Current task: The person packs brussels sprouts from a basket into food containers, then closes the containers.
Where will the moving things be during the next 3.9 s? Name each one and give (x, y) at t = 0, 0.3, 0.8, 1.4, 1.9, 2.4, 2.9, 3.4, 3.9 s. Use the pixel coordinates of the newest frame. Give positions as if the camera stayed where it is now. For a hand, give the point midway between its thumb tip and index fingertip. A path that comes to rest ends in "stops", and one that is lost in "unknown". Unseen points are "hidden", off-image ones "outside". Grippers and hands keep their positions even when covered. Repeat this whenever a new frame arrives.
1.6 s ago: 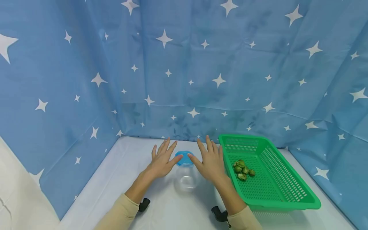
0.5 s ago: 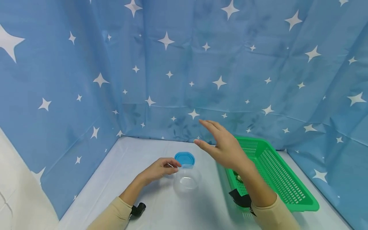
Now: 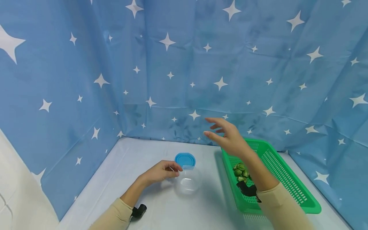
right hand: (208, 127) (214, 124) (228, 127) (239, 133) (239, 142) (236, 151) (239, 162) (241, 166) (242, 166)

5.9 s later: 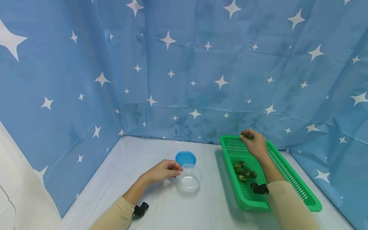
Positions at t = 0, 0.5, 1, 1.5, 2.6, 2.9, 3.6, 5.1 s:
light green brussels sprout: (241, 137) (231, 131) (221, 128) (213, 129) (204, 136) (203, 140) (196, 146) (188, 159)
right hand: (244, 135) (235, 129) (225, 129) (217, 130) (209, 139) (208, 142) (200, 147) (191, 159)

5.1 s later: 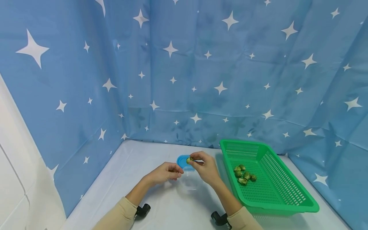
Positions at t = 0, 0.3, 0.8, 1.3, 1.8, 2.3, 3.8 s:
light green brussels sprout: (189, 160) (189, 164) (187, 172) (186, 175) (186, 177) stops
right hand: (192, 160) (192, 163) (189, 170) (188, 175) (189, 177) (188, 178) (189, 173)

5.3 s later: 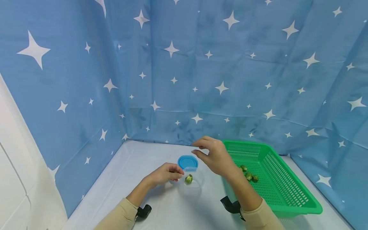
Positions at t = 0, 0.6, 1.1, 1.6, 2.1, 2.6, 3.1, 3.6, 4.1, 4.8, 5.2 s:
right hand: (195, 151) (211, 141) (224, 138) (229, 140) (233, 142) (235, 145) (237, 148) (239, 152) (244, 157) (245, 164) (246, 166)

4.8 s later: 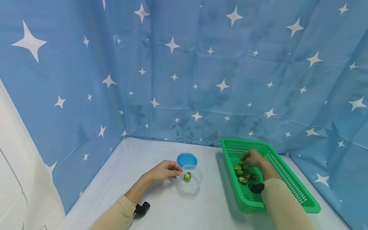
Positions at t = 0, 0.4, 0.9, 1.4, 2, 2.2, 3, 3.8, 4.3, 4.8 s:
dark green brussels sprout: (243, 166) (243, 166) (243, 166) (243, 165) (241, 156) (241, 153) (236, 137) (228, 125) (217, 120) (211, 123)
right hand: (245, 162) (245, 165) (245, 165) (246, 164) (243, 156) (243, 153) (240, 137) (232, 125) (221, 121) (214, 124)

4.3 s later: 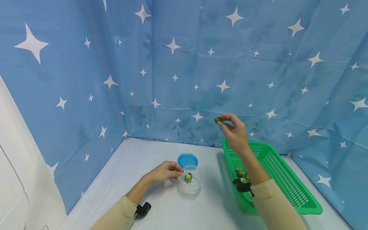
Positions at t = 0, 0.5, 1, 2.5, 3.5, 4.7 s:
dark green brussels sprout: (217, 120) (211, 123) (206, 127) (197, 145) (192, 159) (189, 171)
right hand: (221, 121) (215, 124) (210, 128) (201, 147) (193, 160) (190, 172)

